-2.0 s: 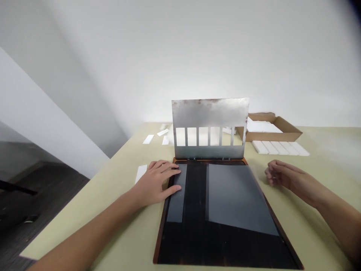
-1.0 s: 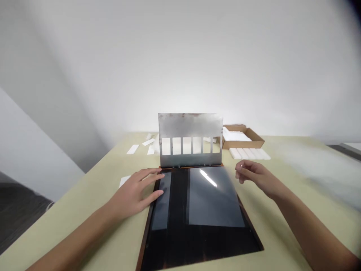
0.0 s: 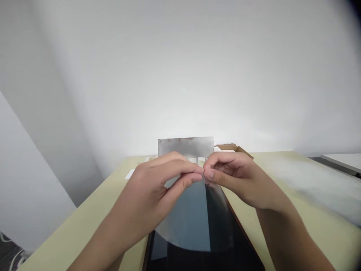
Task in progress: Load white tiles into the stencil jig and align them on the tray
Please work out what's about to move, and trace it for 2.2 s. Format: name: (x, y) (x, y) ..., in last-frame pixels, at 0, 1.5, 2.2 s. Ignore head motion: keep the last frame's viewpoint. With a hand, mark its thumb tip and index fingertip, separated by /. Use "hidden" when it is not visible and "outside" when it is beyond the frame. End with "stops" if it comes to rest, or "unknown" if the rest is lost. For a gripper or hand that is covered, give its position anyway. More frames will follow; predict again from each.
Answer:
clear plastic backing sheet: (197, 215) (205, 222) (209, 214)
frosted film strip: (166, 218) (170, 217) (185, 213)
frosted film strip: (179, 218) (184, 218) (200, 213)
frosted film strip: (192, 217) (196, 218) (211, 212)
frosted film strip: (203, 215) (207, 220) (221, 211)
left hand: (197, 175)/(205, 176) (190, 181)/(207, 181) (183, 178)/(199, 184)
right hand: (206, 179)/(206, 182) (202, 169)/(208, 186) (212, 177)/(220, 194)

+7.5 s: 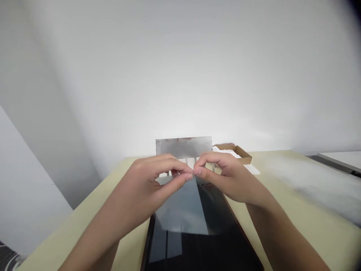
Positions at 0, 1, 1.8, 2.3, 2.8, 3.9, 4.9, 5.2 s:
clear plastic backing sheet: (197, 207) (208, 217) (217, 229) (218, 235) (213, 224) (216, 234) (220, 236) (220, 238)
frosted film strip: (166, 209) (174, 206) (175, 219) (181, 219) (178, 214) (177, 222) (182, 222) (182, 222)
frosted film strip: (182, 207) (188, 211) (190, 221) (192, 226) (190, 218) (192, 225) (194, 228) (195, 229)
frosted film strip: (196, 206) (201, 213) (203, 224) (202, 231) (200, 222) (205, 227) (206, 233) (208, 235)
left hand: (189, 175)/(194, 178) (193, 180)/(199, 179) (185, 186)/(203, 187) (190, 186)/(198, 188) (189, 182)/(199, 185) (190, 187)/(201, 187) (183, 186)/(209, 192) (178, 189)/(207, 199)
right hand: (195, 173)/(195, 180) (199, 182)/(199, 184) (201, 179)/(202, 189) (200, 184)/(200, 193) (197, 185)/(197, 191) (199, 190)/(200, 191) (202, 189)/(200, 191) (202, 189)/(204, 194)

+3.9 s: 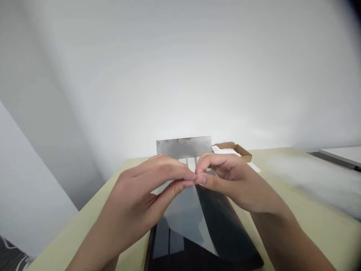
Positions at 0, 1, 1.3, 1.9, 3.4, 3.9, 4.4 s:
clear plastic backing sheet: (210, 222) (213, 223) (213, 225) (221, 235) (233, 242) (256, 242) (265, 235)
frosted film strip: (174, 212) (178, 212) (178, 212) (187, 234) (190, 249) (208, 249) (211, 245)
frosted film strip: (188, 215) (190, 217) (190, 217) (202, 234) (209, 244) (225, 248) (226, 234)
frosted film strip: (200, 216) (200, 221) (201, 222) (216, 235) (224, 244) (237, 251) (239, 234)
left hand: (186, 182)/(196, 181) (180, 181)/(203, 184) (175, 184)/(200, 190) (186, 190)/(206, 184) (185, 195)/(198, 210) (183, 208)/(196, 195) (178, 216)/(200, 207)
right hand: (194, 183)/(195, 185) (197, 182)/(195, 185) (197, 182)/(198, 187) (206, 189)/(207, 196) (213, 196)/(216, 205) (228, 205)/(233, 214) (242, 190)/(248, 202)

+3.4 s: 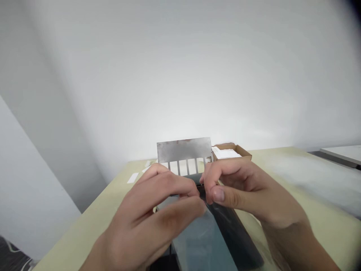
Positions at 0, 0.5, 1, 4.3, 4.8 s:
clear plastic backing sheet: (228, 237) (249, 237) (258, 230) hidden hidden
frosted film strip: (189, 245) (205, 244) (208, 240) (193, 227) (193, 227)
frosted film strip: (206, 239) (221, 243) (223, 230) hidden hidden
frosted film strip: (221, 239) (231, 245) (235, 230) hidden hidden
left hand: (184, 195)/(197, 209) (183, 207)/(195, 195) (178, 215)/(198, 206) (190, 214)/(192, 203) (191, 208)/(191, 199)
right hand: (211, 196)/(213, 204) (224, 204)/(228, 212) (237, 189)/(243, 201) unknown

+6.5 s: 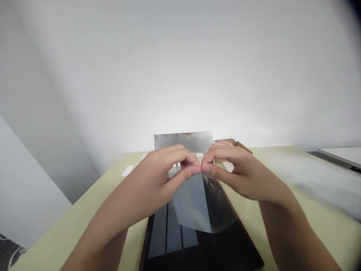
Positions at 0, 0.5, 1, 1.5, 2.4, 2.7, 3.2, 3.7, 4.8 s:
clear plastic backing sheet: (206, 203) (208, 208) (215, 212) (217, 215) (244, 225) (264, 228) (277, 225) (266, 179) hidden
frosted film strip: (199, 202) (199, 206) (207, 210) (207, 213) (228, 233) (241, 229) (239, 216) (224, 155) hidden
left hand: (197, 167)/(197, 173) (199, 169)/(208, 171) (193, 173)/(214, 181) (193, 174)/(218, 177) (184, 172)/(207, 191) (178, 184)/(206, 206) (174, 189)/(197, 209) (168, 218)/(180, 254) (213, 252)/(228, 249)
right hand: (204, 170)/(205, 177) (204, 175)/(206, 178) (210, 177)/(211, 183) (211, 177)/(213, 184) (223, 171)/(226, 185) (238, 172)/(242, 188) (250, 164)/(254, 179) (265, 129)/(262, 135) unknown

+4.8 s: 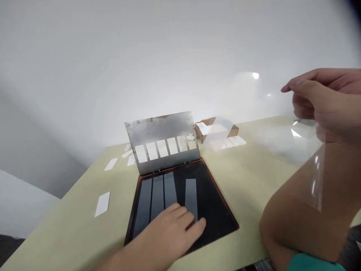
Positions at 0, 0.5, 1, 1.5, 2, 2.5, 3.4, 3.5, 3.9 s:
clear plastic backing sheet: hidden hidden (258, 140) (241, 157) (208, 171) (168, 189) (159, 203) (158, 199) (164, 208)
frosted film strip: (191, 200) (186, 207) (183, 197) (177, 207) stops
frosted film strip: hidden hidden (207, 127) (193, 153) (166, 156) (141, 193) (143, 205) (144, 201) (145, 203)
left hand: (190, 229)/(205, 224) (184, 197)/(187, 184) (180, 189)/(181, 178) (179, 185)/(178, 175) (137, 139)/(147, 126) (150, 147)/(151, 151) (145, 156)/(150, 161) (144, 157)/(148, 162) (139, 161)/(143, 151)

